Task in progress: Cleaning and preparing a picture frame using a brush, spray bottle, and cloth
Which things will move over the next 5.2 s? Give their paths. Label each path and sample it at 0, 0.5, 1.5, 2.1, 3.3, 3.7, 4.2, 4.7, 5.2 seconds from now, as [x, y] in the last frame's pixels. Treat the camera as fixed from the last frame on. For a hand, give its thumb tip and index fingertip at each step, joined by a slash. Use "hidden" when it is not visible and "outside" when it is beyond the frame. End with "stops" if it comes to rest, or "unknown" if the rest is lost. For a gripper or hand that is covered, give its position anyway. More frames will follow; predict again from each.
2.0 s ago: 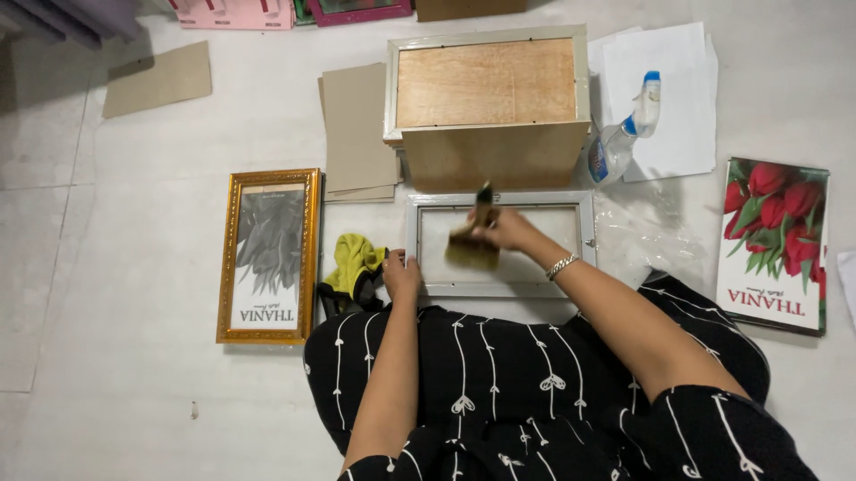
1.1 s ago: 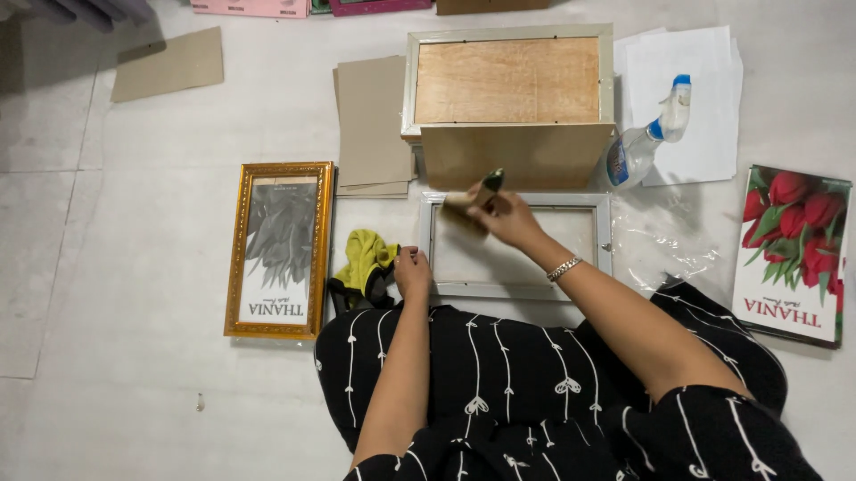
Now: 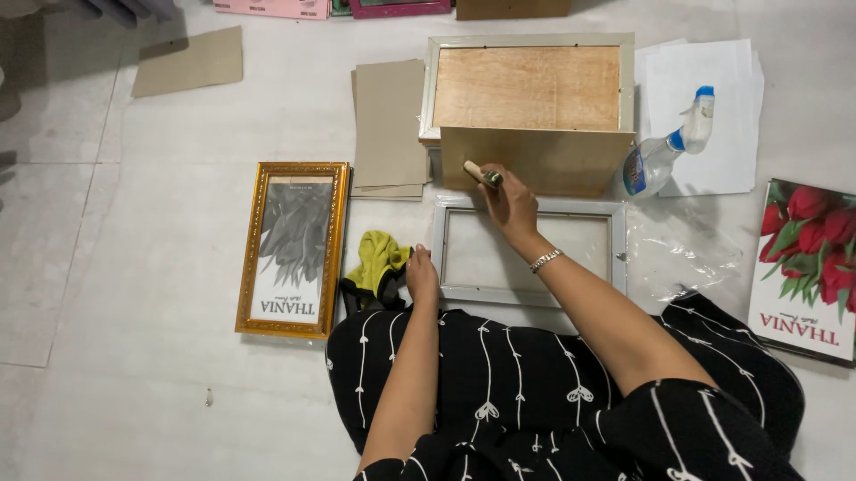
wide paintbrush with green-tipped wooden handle: [481, 178] [475, 199] [612, 218] [481, 224] [624, 241] [616, 229] [606, 273] [559, 254] [543, 213]
left hand: [418, 245]/[432, 254] [428, 250]/[430, 256] [445, 262]/[432, 256] [422, 246]/[437, 254] [421, 245]/[435, 253] [422, 246]/[433, 253] [425, 248]/[435, 253] [425, 248]/[434, 255] [445, 266]/[434, 259]
right hand: [473, 188]/[483, 184] [470, 212]/[480, 209] [617, 221]/[605, 212] [473, 226]/[485, 232] [620, 242]/[629, 230] [605, 239]/[623, 225] [596, 275]/[607, 270] [558, 255]/[556, 238] [547, 223]/[542, 206]

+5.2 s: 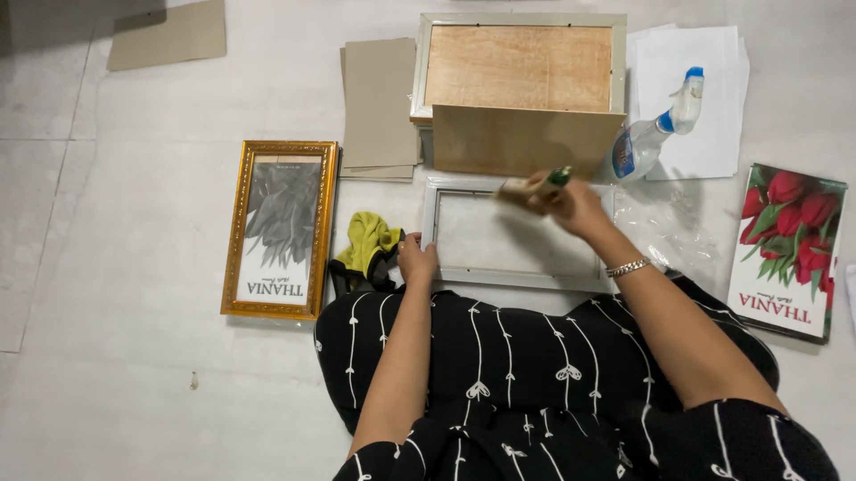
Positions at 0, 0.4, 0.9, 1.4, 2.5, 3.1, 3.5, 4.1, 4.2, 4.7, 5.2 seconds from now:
wide paintbrush with green-tipped wooden handle: [531, 192] [521, 177] [492, 210] [469, 234] [458, 239] [458, 195] [591, 198] [459, 219] [474, 219] [603, 221] [503, 250]
left hand: [433, 247]/[422, 240] [432, 252]/[421, 240] [424, 233]/[423, 243] [412, 226]/[422, 238] [401, 228]/[427, 237] [401, 225]/[426, 237] [405, 227]/[427, 239] [405, 230]/[425, 239] [405, 230]/[425, 239] [407, 228]/[423, 239] [411, 234]/[425, 241]
right hand: [535, 203]/[531, 186] [517, 192]/[524, 177] [487, 213]/[489, 198] [466, 232]/[463, 218] [450, 242]/[461, 234] [448, 198]/[463, 190] [583, 203]/[596, 201] [457, 219]/[468, 212] [468, 222]/[477, 214] [586, 226]/[599, 225] [499, 255]/[508, 239]

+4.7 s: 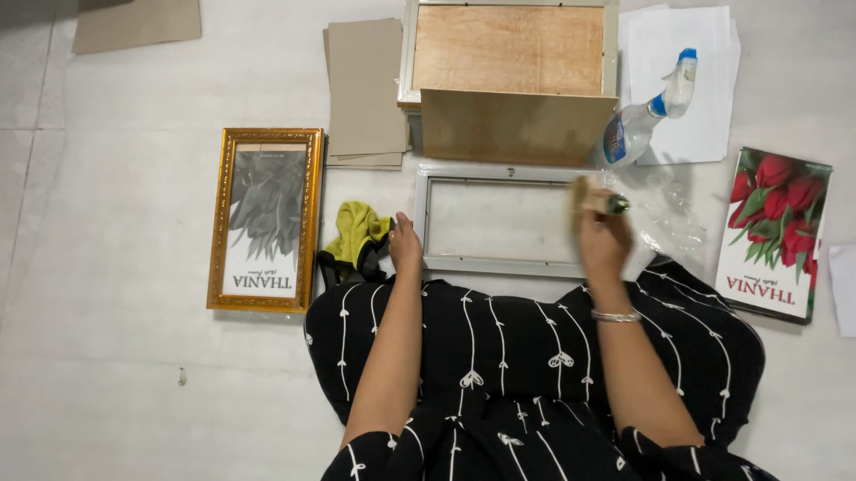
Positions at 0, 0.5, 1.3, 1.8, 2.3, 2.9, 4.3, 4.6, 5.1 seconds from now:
wide paintbrush with green-tipped wooden handle: [594, 204] [495, 233] [464, 231] [616, 235] [476, 221] [466, 200] [532, 242] [554, 167] [504, 164]
right hand: [577, 209]/[590, 208] [491, 239]/[499, 223] [467, 231]/[475, 215] [602, 238]/[611, 224] [476, 223]/[484, 217] [463, 201]/[473, 199] [537, 237]/[534, 221] [545, 183]/[552, 168] [509, 180]/[507, 163]

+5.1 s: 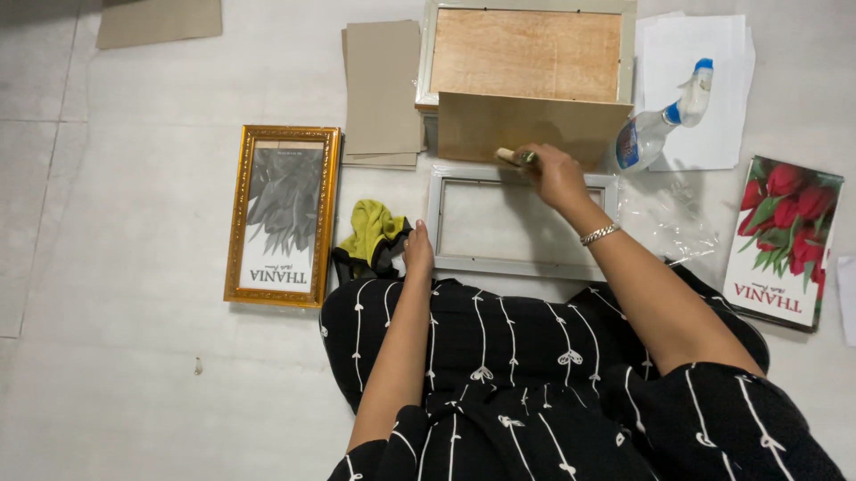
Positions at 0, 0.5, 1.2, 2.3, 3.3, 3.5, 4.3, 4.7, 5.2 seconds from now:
wide paintbrush with green-tipped wooden handle: [515, 160] [485, 164] [460, 177] [471, 159] [579, 160] [562, 210] [589, 191] [432, 197] [603, 212]
right hand: [519, 176]/[517, 160] [488, 178]/[485, 165] [462, 188]/[464, 181] [473, 176]/[473, 163] [576, 173]/[574, 168] [561, 215]/[558, 202] [582, 201]/[582, 184] [436, 206]/[434, 192] [592, 231]/[596, 217]

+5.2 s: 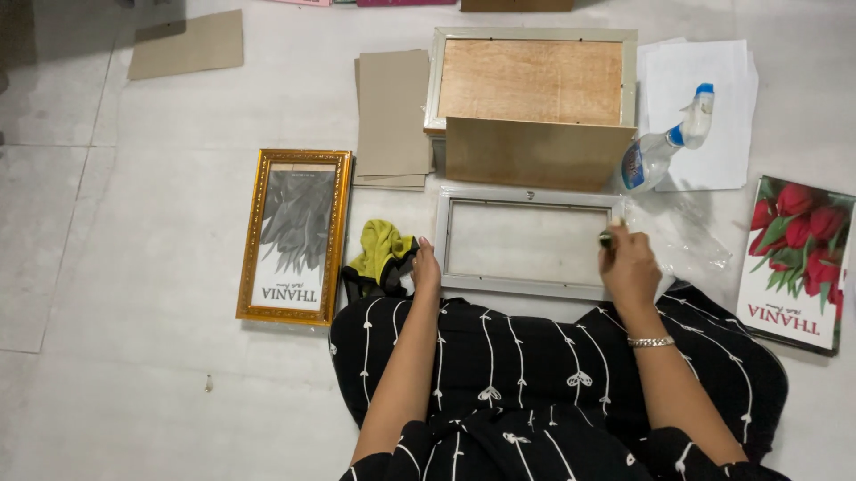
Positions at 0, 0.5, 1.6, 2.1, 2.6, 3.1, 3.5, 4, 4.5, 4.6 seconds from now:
wide paintbrush with green-tipped wooden handle: [614, 228] [441, 253] [445, 237] [499, 177] [550, 180] [581, 184] [576, 232] [600, 251] [669, 202] [683, 217]
left hand: [421, 238]/[436, 249] [395, 245]/[414, 241] [387, 248]/[409, 244] [395, 245]/[416, 243] [424, 244]/[425, 245] [427, 244]/[426, 245] [428, 246]/[427, 246] stops
right hand: [604, 247]/[607, 233] [437, 256]/[443, 249] [443, 243]/[447, 228] [498, 192]/[501, 179] [546, 194]/[550, 180] [567, 193]/[574, 186] [575, 232]/[574, 222] [600, 248]/[593, 237] [669, 219]/[659, 204] [678, 232]/[664, 222]

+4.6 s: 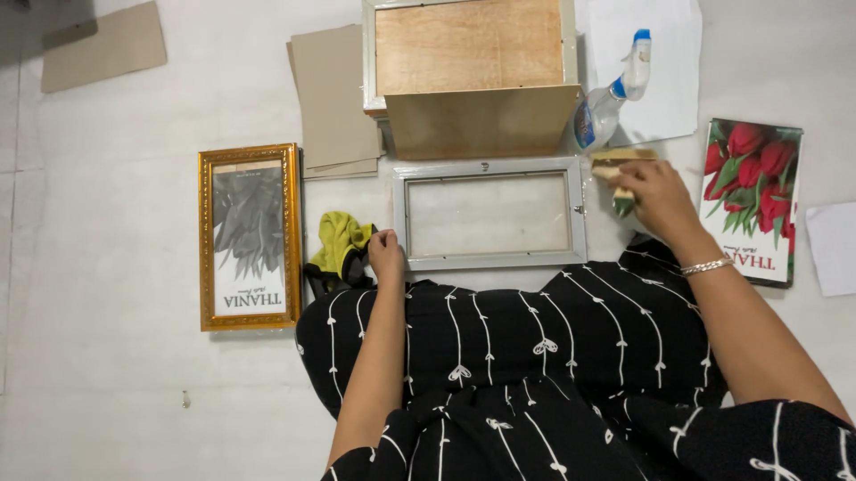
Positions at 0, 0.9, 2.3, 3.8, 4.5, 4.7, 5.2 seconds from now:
wide paintbrush with green-tipped wooden handle: [623, 174] [614, 201] stops
clear spray bottle with blue and white nozzle: [609, 98] [609, 109] [524, 225] [501, 237] [592, 223] [623, 167] [610, 101]
left hand: [393, 232]/[392, 233] [405, 242]/[392, 238] [406, 241]/[394, 236] [407, 244]/[392, 239] [407, 243]/[392, 239] [405, 244]/[391, 240] [388, 238]/[380, 230]
right hand: [627, 189]/[613, 181] [601, 89]/[628, 78] [491, 219]/[505, 207] [468, 231]/[475, 218] [563, 200]/[576, 203] [613, 136]/[626, 122] [607, 94]/[644, 65]

